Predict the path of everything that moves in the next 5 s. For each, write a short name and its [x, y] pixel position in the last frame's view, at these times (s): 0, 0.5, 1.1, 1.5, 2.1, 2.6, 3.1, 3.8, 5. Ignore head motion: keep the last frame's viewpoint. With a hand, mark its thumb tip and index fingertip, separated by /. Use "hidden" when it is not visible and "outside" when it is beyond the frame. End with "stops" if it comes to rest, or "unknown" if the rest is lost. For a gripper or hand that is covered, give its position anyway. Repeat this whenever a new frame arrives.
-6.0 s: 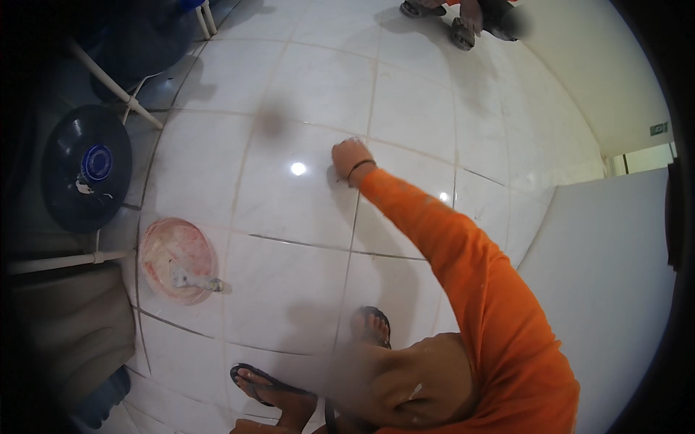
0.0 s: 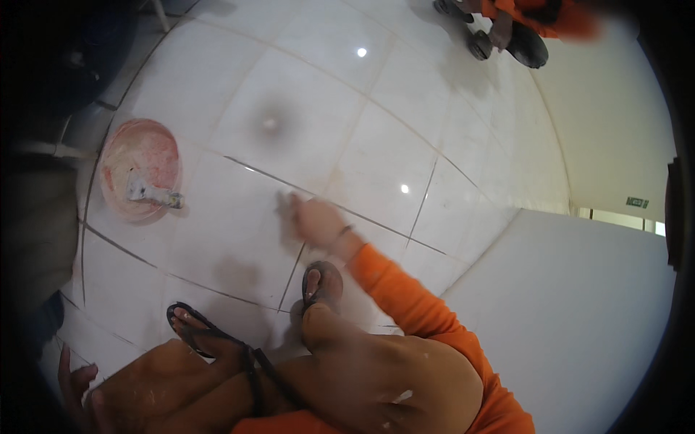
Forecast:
red plastic grout spreader: [295, 203] [314, 235] [316, 197] [321, 205] [324, 209] [324, 224] [327, 233] [315, 251] [333, 263]
left hand: [102, 391]/[79, 356] [115, 387]/[77, 328] [100, 375]/[69, 325] [107, 390]/[75, 331] [96, 367]/[68, 311] [103, 372]/[71, 314] [106, 367]/[74, 304] [106, 356]/[79, 284] [111, 355]/[80, 294]
right hand: [301, 210]/[301, 189] [325, 253]/[311, 228] [298, 219]/[306, 196] [323, 226]/[299, 213] [334, 230]/[314, 209] [333, 251]/[322, 231] [350, 256]/[337, 234] [336, 270]/[318, 257] [351, 277]/[336, 268]

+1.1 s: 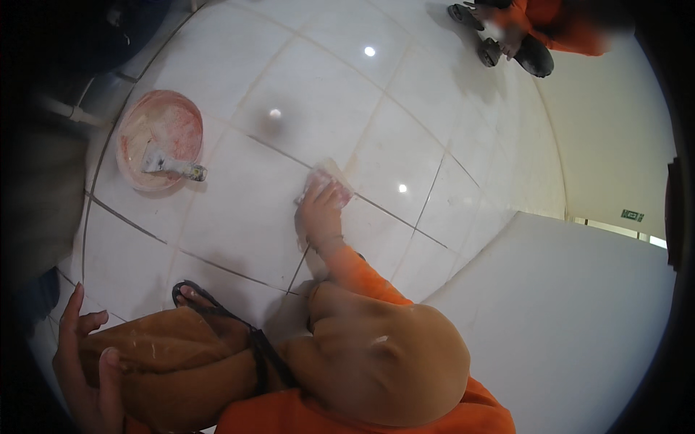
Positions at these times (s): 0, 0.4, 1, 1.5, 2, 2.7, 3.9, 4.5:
red plastic grout spreader: [327, 184] [335, 190] [335, 196] [336, 209] [337, 219] [325, 235] [342, 248] [311, 289]
left hand: [107, 349]/[76, 295] [117, 364]/[84, 298] [105, 338]/[78, 276] [114, 343]/[82, 279] [119, 336]/[87, 266] [122, 321]/[98, 242] [126, 322]/[96, 255] [130, 315]/[101, 240]
right hand: [308, 205]/[318, 183] [335, 211]/[313, 196] [343, 217]/[326, 195] [343, 235]/[333, 216] [358, 241]/[347, 220] [345, 255]/[328, 241] [358, 263]/[344, 253] [330, 295]/[310, 283]

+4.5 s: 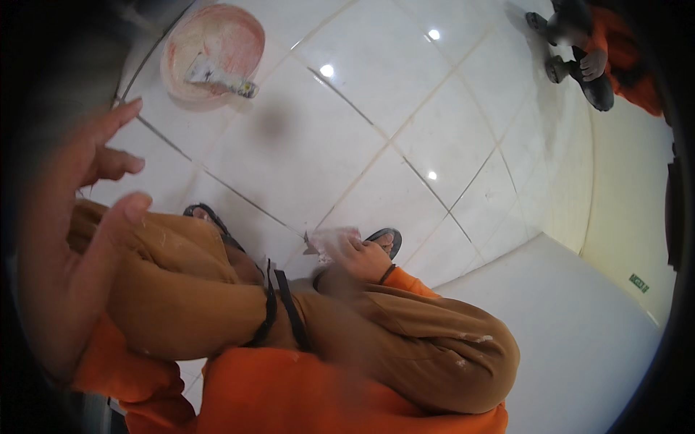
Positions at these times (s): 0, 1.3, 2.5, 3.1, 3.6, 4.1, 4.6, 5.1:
red plastic grout spreader: [330, 243] [376, 184] [389, 146] [373, 184] [331, 229] [409, 186] [307, 116] outside
left hand: [124, 212]/[117, 119] [132, 208]/[128, 111] [131, 180]/[129, 107] [153, 181]/[159, 95] [131, 186]/[133, 104] [175, 177]/[188, 106] [298, 154]/[285, 132] outside
right hand: [347, 254]/[330, 236] [383, 210]/[378, 182] [414, 153]/[388, 149] [399, 210]/[392, 185] [338, 241]/[329, 219] [405, 199]/[404, 182] [344, 154]/[303, 152] [379, 181]/[359, 180]

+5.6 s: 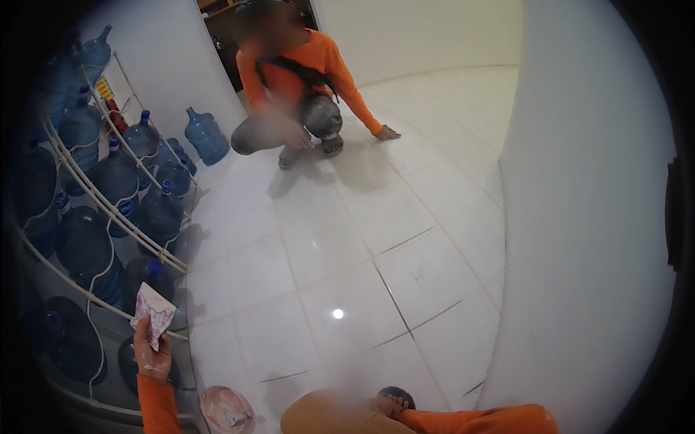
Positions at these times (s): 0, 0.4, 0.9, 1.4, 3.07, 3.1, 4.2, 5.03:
red plastic grout spreader: [153, 312] [147, 381] outside hidden outside outside outside [250, 360]
metal putty knife with handle: [239, 419] [239, 419] [239, 419] [235, 416] [211, 429] [211, 432] [237, 420] [242, 420]
left hand: [144, 316]/[150, 313] [139, 387]/[146, 379] outside unknown
right hand: [365, 401]/[365, 405] [374, 398]/[374, 400] [325, 371]/[319, 368] [251, 411]/[240, 408] outside/[213, 429] outside/[215, 431] [251, 424]/[241, 420] [249, 361]/[256, 359]

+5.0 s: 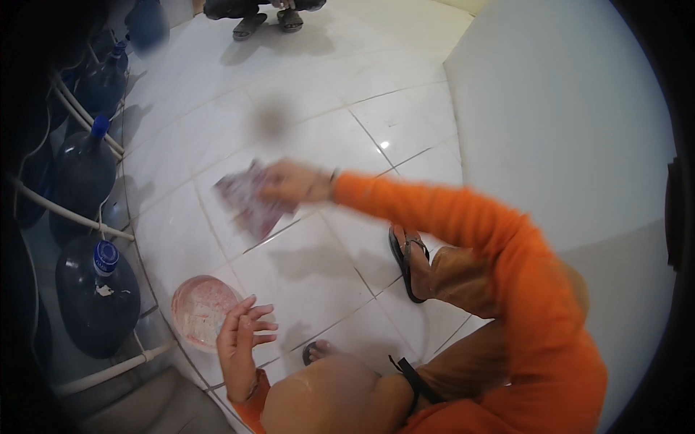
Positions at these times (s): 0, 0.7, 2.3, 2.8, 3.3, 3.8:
red plastic grout spreader: [254, 199] [386, 91] [370, 114] [368, 111] [363, 104] [395, 113]
left hand: [244, 316]/[252, 300] [207, 306]/[194, 278] unknown
right hand: [257, 196]/[258, 198] [389, 89]/[389, 89] [385, 119]/[373, 117] [376, 121]/[360, 111] [378, 103]/[362, 106] [410, 115]/[392, 116]

